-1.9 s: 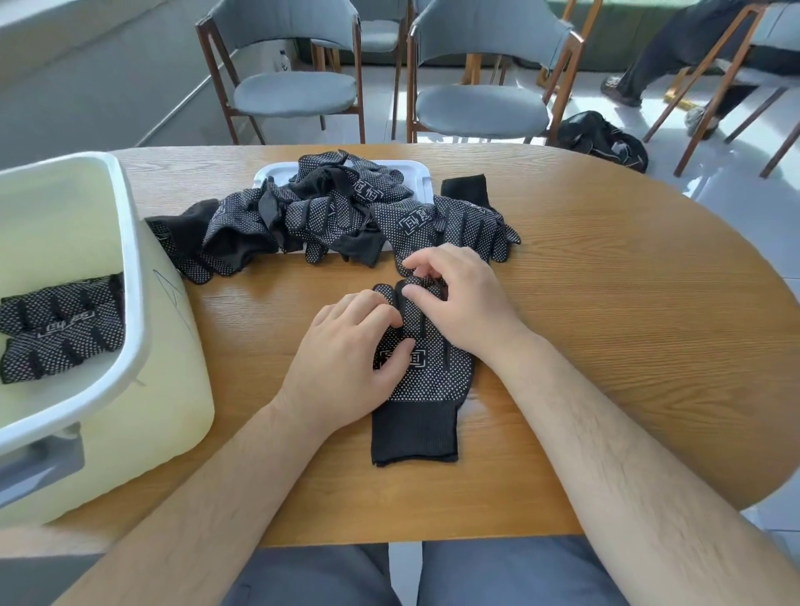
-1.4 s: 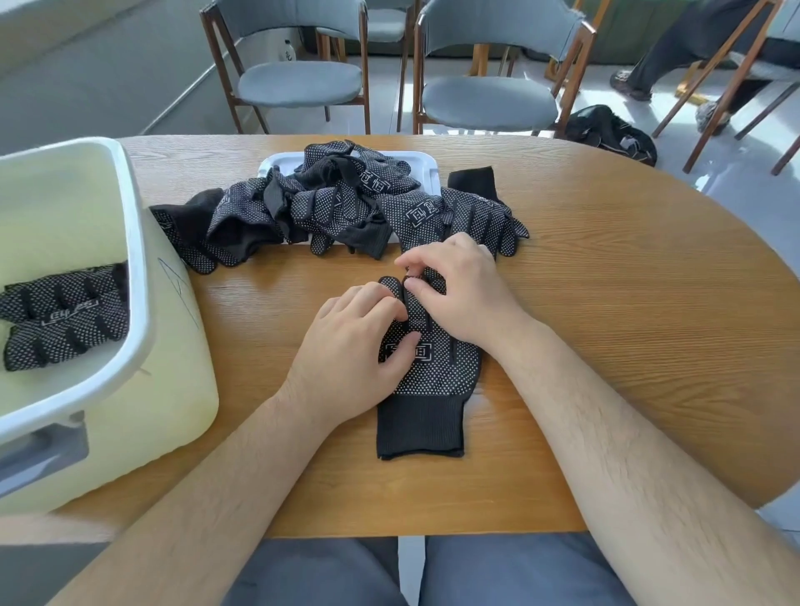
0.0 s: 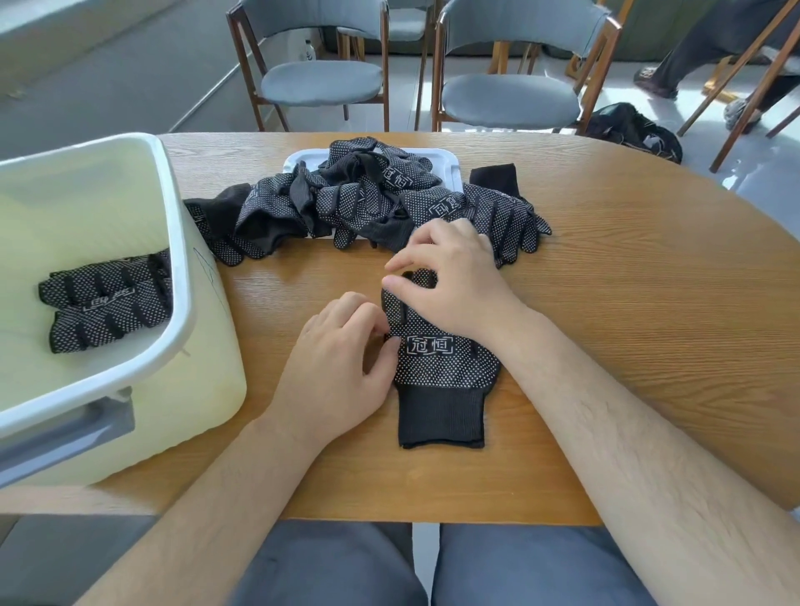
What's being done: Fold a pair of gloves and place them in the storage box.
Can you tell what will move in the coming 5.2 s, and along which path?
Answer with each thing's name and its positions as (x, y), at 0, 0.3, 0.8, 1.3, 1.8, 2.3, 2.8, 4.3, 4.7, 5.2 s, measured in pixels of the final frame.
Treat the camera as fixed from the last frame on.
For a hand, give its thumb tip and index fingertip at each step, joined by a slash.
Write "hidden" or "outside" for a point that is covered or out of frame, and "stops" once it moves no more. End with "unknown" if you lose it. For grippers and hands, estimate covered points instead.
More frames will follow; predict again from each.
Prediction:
pair of black dotted gloves: (440, 360) (440, 361) (440, 358) (439, 358) (438, 360) (438, 359) (438, 357) (435, 337) (445, 353) (439, 351)
left hand: (391, 338)/(380, 338) (394, 342)/(382, 336) (395, 341)/(392, 323) (393, 343)/(401, 308) (397, 348)/(408, 314) (409, 343)/(420, 314) (435, 439)/(427, 413) (422, 387)/(422, 352) (418, 361)/(421, 334) (429, 379)/(426, 345)
right hand: (383, 274)/(387, 267) (374, 284)/(375, 282) (409, 263)/(413, 264) (450, 333)/(442, 323) (453, 377)/(441, 360) (453, 378)/(440, 361) (447, 385)/(440, 361) (469, 378)/(459, 350) (470, 362)/(466, 342) (470, 381)/(468, 339)

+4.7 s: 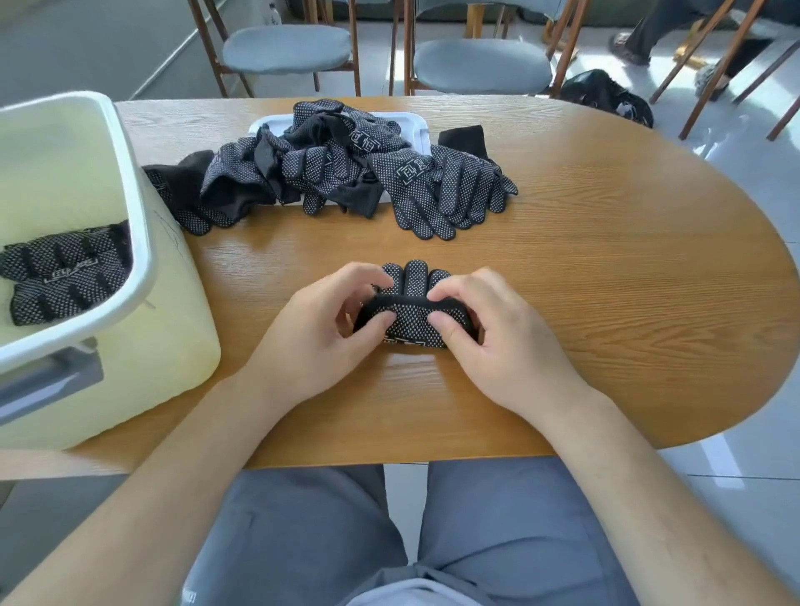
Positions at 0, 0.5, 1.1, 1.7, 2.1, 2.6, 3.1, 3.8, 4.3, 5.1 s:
pair of black dotted gloves: (412, 307) (407, 306) (423, 310) (410, 290) (427, 239) (374, 137) (7, 118) (66, 288) (87, 316) (74, 318)
left hand: (387, 316)/(388, 290) (398, 333)/(396, 302) (404, 298)/(394, 283) (392, 313)/(330, 250) (411, 232)/(407, 236) (371, 155)/(358, 118) (12, 155)/(30, 118) (62, 298)/(54, 276) (68, 327)/(54, 309) (28, 153)/(48, 173)
right hand: (436, 314)/(433, 297) (437, 333)/(435, 295) (437, 281)/(446, 293) (434, 273)/(442, 272) (449, 231)/(451, 230) (421, 105)/(406, 118) (50, 104)/(42, 101) (85, 279)/(83, 263) (106, 310)/(122, 285) (41, 124)/(61, 138)

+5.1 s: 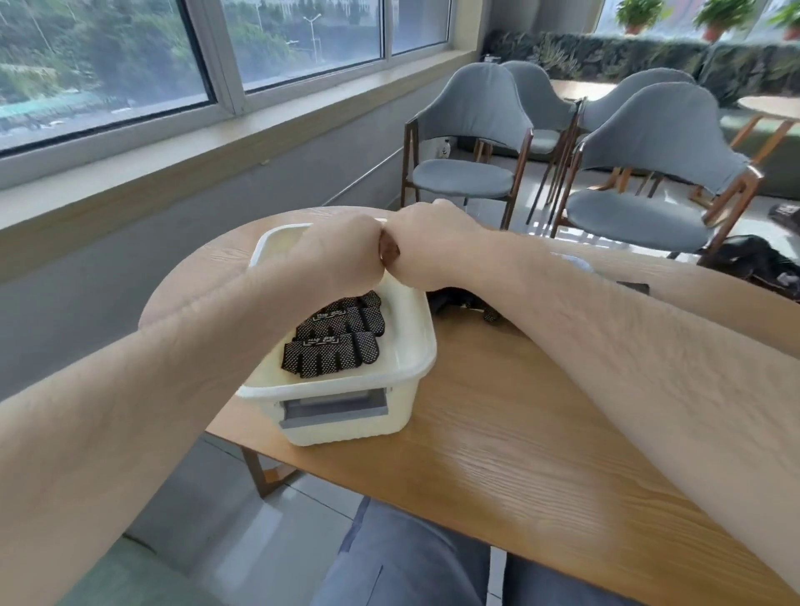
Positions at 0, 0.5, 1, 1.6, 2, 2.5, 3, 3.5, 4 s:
black dotted glove: (638, 303) (638, 303) (638, 303) (638, 303) (638, 303) (648, 331) (636, 350) (641, 342) (647, 316)
black dotted glove: (671, 337) (671, 337) (671, 337) (671, 337) (649, 345) (729, 322) hidden hidden hidden
black dotted glove: hidden hidden (596, 317) (583, 335) (594, 343) (610, 321) hidden hidden hidden
left hand: (360, 251)/(363, 263) (545, 308)/(534, 315) (573, 325)/(569, 293) (568, 319)/(567, 306) (593, 335)/(580, 326) (653, 319)/(632, 343) (641, 318)/(632, 313) (652, 315)/(647, 307) (649, 301)/(674, 249)
right hand: (391, 244)/(394, 252) (590, 324)/(578, 326) (592, 353)/(608, 337) (578, 364)/(577, 366) (637, 347)/(640, 339) (686, 328)/(690, 315) (698, 352)/(703, 340) (699, 345)/(710, 337) (698, 302)/(687, 296)

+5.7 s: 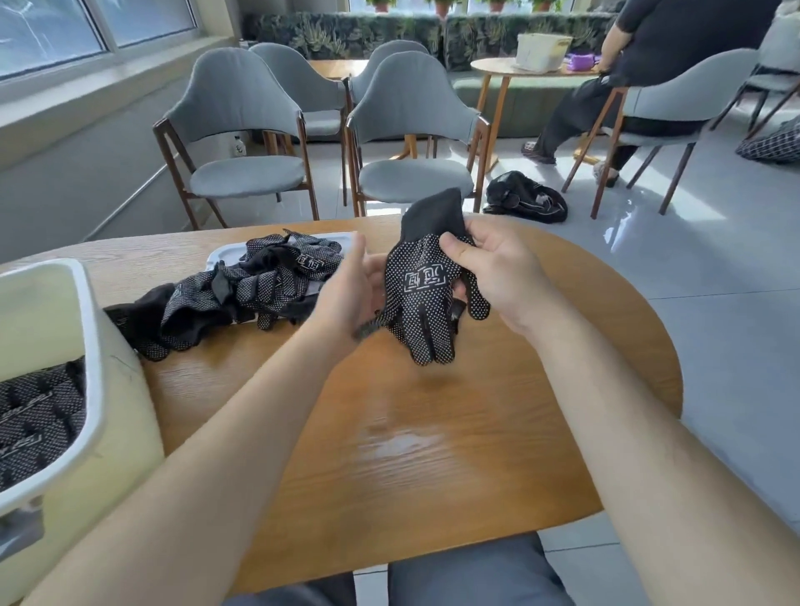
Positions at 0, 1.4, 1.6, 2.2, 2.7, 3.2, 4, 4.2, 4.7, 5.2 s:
black dotted glove: (428, 277) (338, 410) (344, 408) (345, 425) (345, 425) (345, 425) (345, 425) (345, 425) (340, 423) (339, 380)
black dotted glove: hidden (417, 321) (417, 321) (433, 316) (452, 279) (383, 321) (328, 365) (332, 398) (330, 412) (326, 384)
left hand: (375, 244)/(402, 268) (335, 460)/(328, 452) (349, 459)/(350, 439) (421, 317)/(418, 311) (429, 241)/(418, 254) (373, 263)/(364, 270) (309, 414)/(314, 394) (315, 464)/(316, 448) (323, 486)/(316, 468) (313, 384)/(276, 371)
right hand: (443, 239)/(429, 238) (376, 455)/(359, 453) (394, 390)/(386, 387) (455, 308)/(454, 307) (473, 231)/(477, 206) (414, 279)/(412, 278) (373, 392)/(363, 379) (367, 453)/(368, 440) (355, 497)/(363, 454) (355, 377)/(354, 376)

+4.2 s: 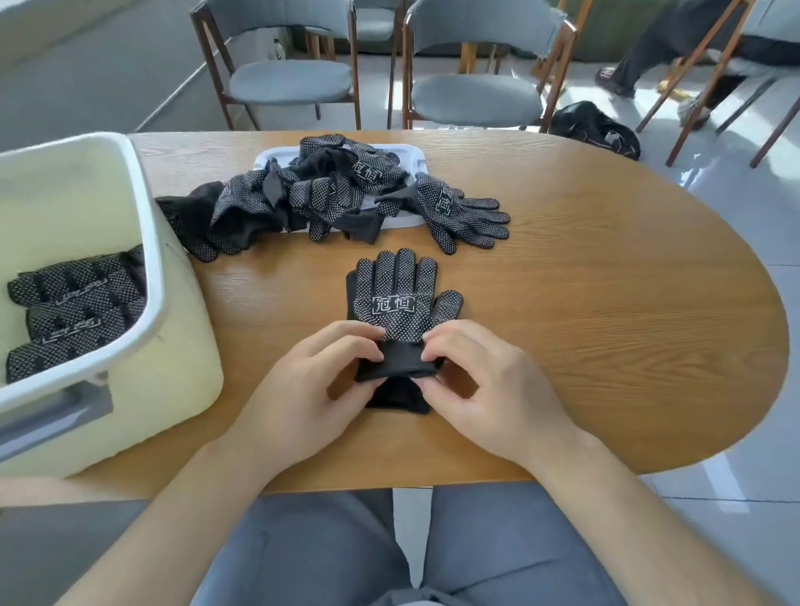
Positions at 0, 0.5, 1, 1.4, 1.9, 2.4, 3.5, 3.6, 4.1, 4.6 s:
black dotted glove: (398, 392) (394, 343) (405, 294) (425, 238) (424, 231) (423, 234) (429, 256) (418, 238) (396, 257) (403, 324)
black dotted glove: (400, 312) (396, 327) (408, 289) (428, 222) (426, 218) (425, 221) (428, 247) (416, 229) (406, 254) (410, 316)
left hand: (373, 379)/(374, 363) (380, 401)/(372, 383) (387, 292)/(347, 272) (420, 174)/(395, 180) (406, 179)/(408, 168) (406, 186)/(407, 171) (411, 160)/(407, 154) (406, 146)/(404, 140) (380, 324)/(377, 309) (375, 356)/(375, 360)
right hand: (427, 375)/(430, 362) (413, 415)/(422, 376) (430, 291)/(430, 289) (458, 170)/(481, 146) (456, 164)/(475, 127) (454, 166)/(458, 145) (464, 153)/(465, 128) (452, 143)/(453, 125) (430, 313)/(422, 301) (435, 371)/(437, 372)

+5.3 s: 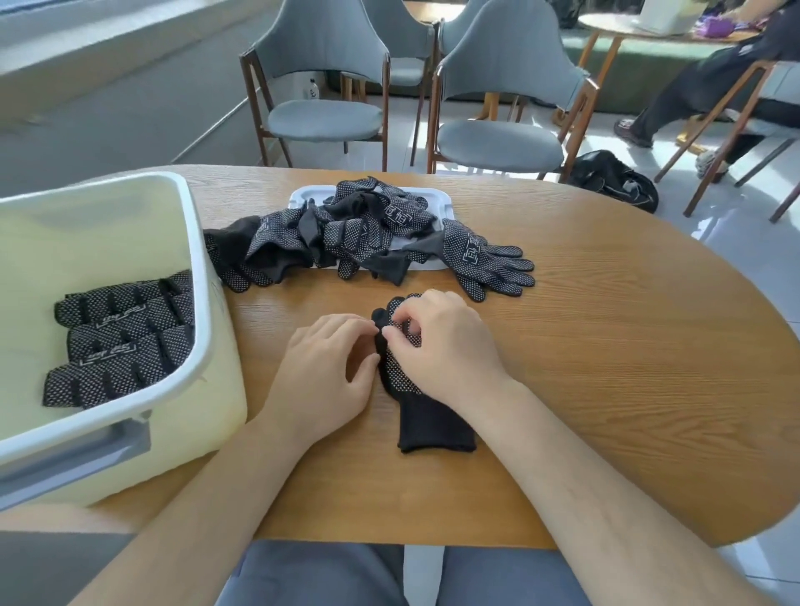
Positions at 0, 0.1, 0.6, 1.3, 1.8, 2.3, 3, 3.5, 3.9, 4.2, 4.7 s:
black dotted glove: (422, 381) (423, 379) (419, 381) (432, 372) (428, 374) (431, 372) (435, 373) (436, 373) (431, 368) stops
left hand: (372, 360)/(374, 337) (375, 360)/(375, 335) (369, 358)/(371, 335) (387, 361)/(380, 332) (385, 358)/(379, 332) (413, 354)/(400, 318) (444, 360)/(431, 309) (450, 363)/(443, 316) (472, 411)/(463, 343) (467, 411)/(476, 356) (463, 410)/(473, 358)
right hand: (388, 329)/(396, 327) (393, 326)/(403, 326) (383, 329)/(387, 322) (403, 303)/(405, 305) (394, 305)/(395, 309) (425, 298)/(424, 303) (445, 306)/(444, 309) (473, 297)/(467, 299) (472, 334)/(476, 335) (474, 333)/(476, 323) (442, 297)/(460, 297)

